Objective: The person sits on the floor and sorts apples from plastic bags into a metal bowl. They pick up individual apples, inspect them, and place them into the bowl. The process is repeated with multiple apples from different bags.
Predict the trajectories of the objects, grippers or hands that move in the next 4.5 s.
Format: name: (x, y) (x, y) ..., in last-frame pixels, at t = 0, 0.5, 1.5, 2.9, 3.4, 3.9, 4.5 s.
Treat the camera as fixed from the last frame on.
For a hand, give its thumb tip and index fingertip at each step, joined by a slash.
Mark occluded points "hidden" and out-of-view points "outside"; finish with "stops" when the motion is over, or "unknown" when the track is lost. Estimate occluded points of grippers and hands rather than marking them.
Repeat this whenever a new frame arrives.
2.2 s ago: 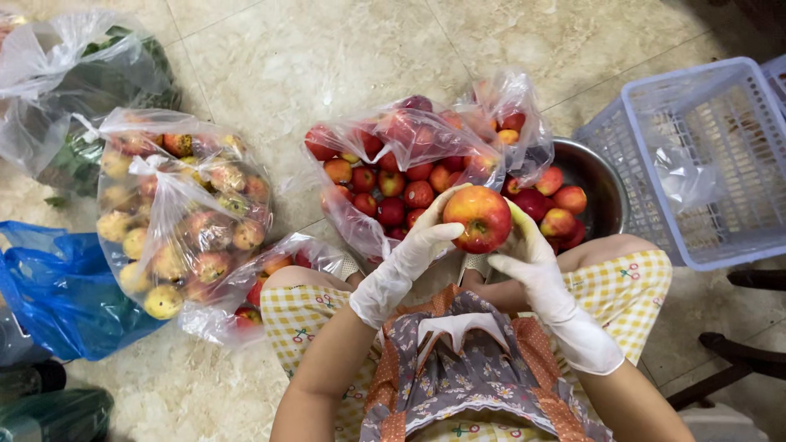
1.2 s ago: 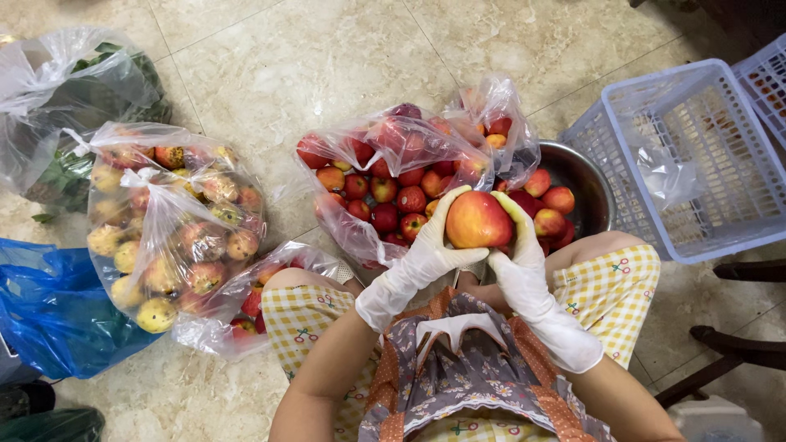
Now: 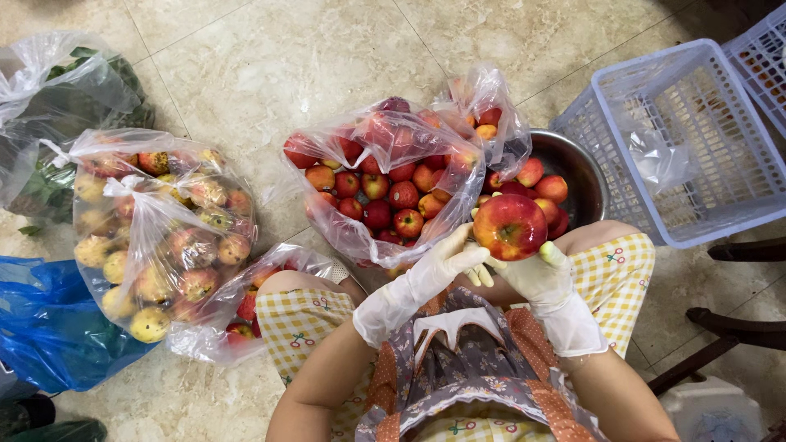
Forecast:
red and yellow apple: (510, 226) (495, 230) (527, 161) (550, 164) stops
dark red apple with sticker: hidden hidden hidden hidden (394, 193) (438, 180) (430, 202)
large clear plastic bag of red apples: (381, 182) (381, 182) (381, 182) (382, 160) (382, 176) (382, 187) (373, 174)
left hand: (481, 249)/(490, 232) (476, 242)/(488, 226) (440, 223)/(438, 212) (356, 259)/(346, 242) (360, 264)/(344, 242) (363, 251)/(352, 242) (420, 216)/(407, 175)
right hand: (547, 247)/(493, 207) (515, 257)/(496, 197) (533, 148)/(530, 146) (368, 227)/(364, 200) (405, 167)/(386, 186) (462, 154)/(428, 170) (461, 175)/(427, 198)

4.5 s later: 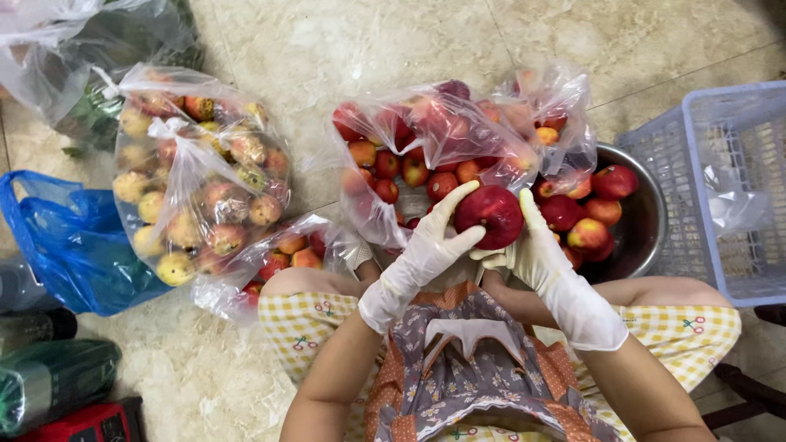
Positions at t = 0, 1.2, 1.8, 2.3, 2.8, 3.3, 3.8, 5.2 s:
dark red apple with sticker: (489, 216) (498, 220) (479, 228) (549, 201) (560, 214) (558, 217) stops
left hand: (481, 233)/(473, 184) (488, 230)/(477, 195) (442, 209)/(495, 223) (453, 198)/(435, 171) (375, 212)/(374, 205) (351, 237)/(365, 233) (369, 231)/(341, 204) (348, 193)/(337, 149)
right hand: (529, 194)/(483, 206) (506, 245)/(531, 195) (517, 277)/(552, 184) (558, 214)/(569, 181) (580, 203)/(621, 186) (423, 147)/(423, 92) (476, 120)/(467, 121) (393, 198)/(395, 161)

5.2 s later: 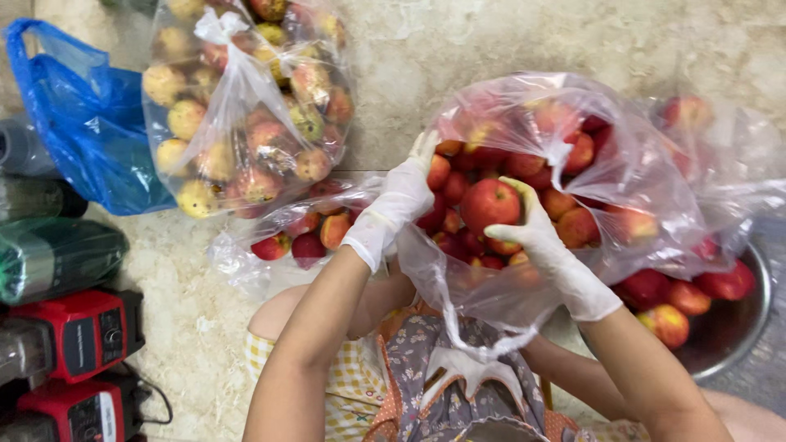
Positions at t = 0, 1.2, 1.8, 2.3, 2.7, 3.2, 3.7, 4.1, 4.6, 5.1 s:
orange-red apple: (491, 206) (605, 345) (668, 348) (716, 332) (694, 320) (718, 340) stops
yellow and red apple: hidden hidden hidden (482, 212) (482, 212) (482, 212) (488, 219) (570, 286) (619, 336) (687, 314)
large clear plastic bag of red apples: (540, 196) (526, 202) (526, 202) (526, 202) (523, 205) (537, 197) (535, 203) (540, 216) (587, 279) (587, 279)
left hand: (425, 191)/(431, 133) (598, 395)/(630, 340) (578, 337)/(587, 324) (540, 279)/(551, 262) (522, 340)/(506, 295) (483, 367)/(507, 315) (498, 366)/(500, 317) (522, 322)/(510, 267) (575, 339)/(594, 306) (472, 261)/(468, 226)
right hand: (483, 232)/(499, 178) outside/(713, 387) (784, 407)/(693, 351) (749, 338)/(750, 332) (714, 314)/(742, 316) (507, 242)/(521, 211) (494, 222)/(495, 199) (630, 268)/(559, 251) (710, 343)/(624, 306) (677, 306)/(727, 305)

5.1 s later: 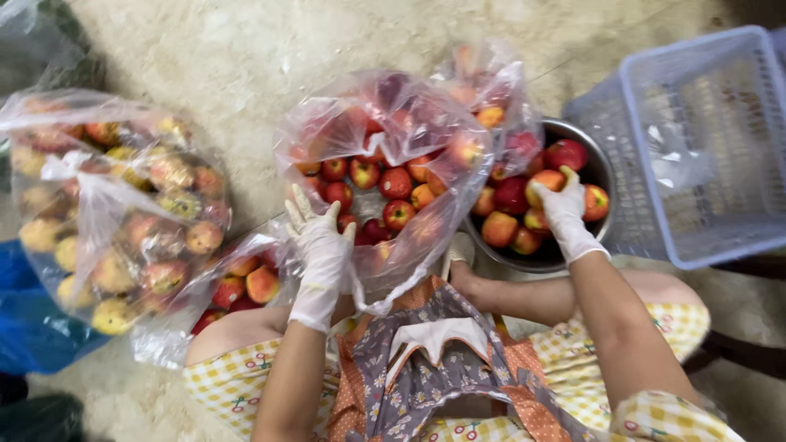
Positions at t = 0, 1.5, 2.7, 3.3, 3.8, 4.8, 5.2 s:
dark red apple with sticker: hidden (406, 194) (489, 272) (456, 279) (453, 252) (557, 320) (586, 315)
left hand: (353, 228)/(336, 202) (337, 219)/(324, 192) (482, 336)/(457, 228) (413, 276)/(455, 239) (406, 228)/(476, 242) (519, 352)/(530, 256) (545, 333)/(561, 269)
right hand: (535, 187)/(566, 168) (431, 168)/(398, 175) (482, 306)/(510, 227) (526, 320)/(576, 249) (506, 308)/(518, 256) (527, 366)/(602, 298) (547, 361)/(654, 284)

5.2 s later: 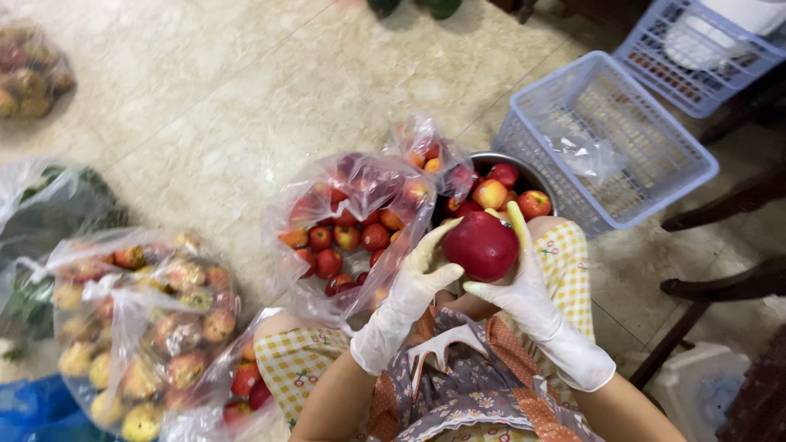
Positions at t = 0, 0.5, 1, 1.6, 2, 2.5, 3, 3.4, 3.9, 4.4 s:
dark red apple with sticker: (480, 246) (599, 219) outside hidden hidden hidden hidden hidden hidden hidden
red apple with sticker: hidden hidden hidden hidden hidden hidden (347, 286) (351, 294) (338, 245) (388, 241)
large clear plastic bag of red apples: (346, 231) (346, 231) (346, 231) (346, 231) (346, 231) (367, 230) (366, 228) (360, 229) (345, 229) (345, 229)
left hand: (460, 271)/(455, 224) (440, 237)/(439, 205) (411, 228)/(414, 209) (416, 230)/(419, 218) (404, 313)/(368, 284) (391, 336)/(395, 326) (403, 355)/(401, 333) (400, 361)/(397, 334) (360, 270)/(310, 236) (405, 285)/(360, 221)
right hand: (467, 288)/(509, 205) (583, 249)/(619, 182) outside outside (505, 232)/(501, 198) (332, 301)/(335, 281) (344, 301)/(344, 278) (338, 292)/(341, 283) (363, 225)/(347, 220) (411, 255)/(408, 208)

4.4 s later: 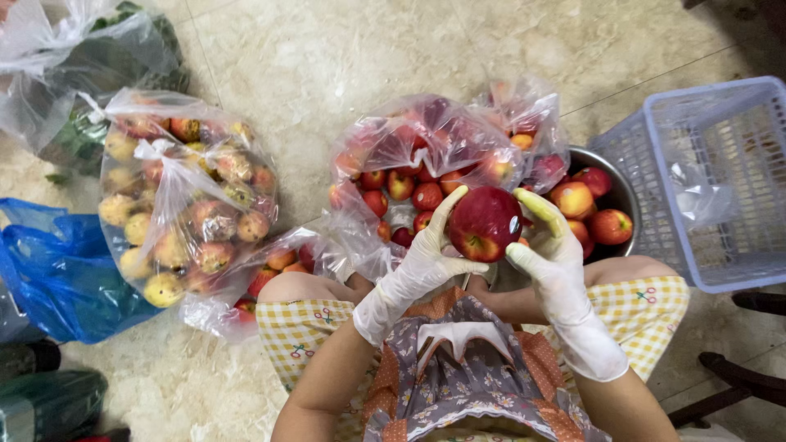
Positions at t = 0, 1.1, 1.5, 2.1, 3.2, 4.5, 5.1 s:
red apple with sticker: (485, 223) (535, 255) (517, 249) (515, 240) (486, 218) hidden hidden
large clear plastic bag of red apples: (418, 178) (418, 178) (418, 178) (418, 178) (418, 178) (429, 198) (438, 205)
left hand: (483, 275)/(461, 188) (507, 282)/(516, 208) (493, 248)/(515, 214) (506, 273)/(500, 198) (381, 198)/(372, 171) (251, 301)/(224, 274) (262, 264)/(228, 237)
right hand: (508, 251)/(525, 198) (508, 297)/(569, 222) (494, 290)/(562, 220) (517, 277)/(550, 214) (517, 198)/(489, 195) (426, 207)/(429, 206) (412, 256)/(404, 242)

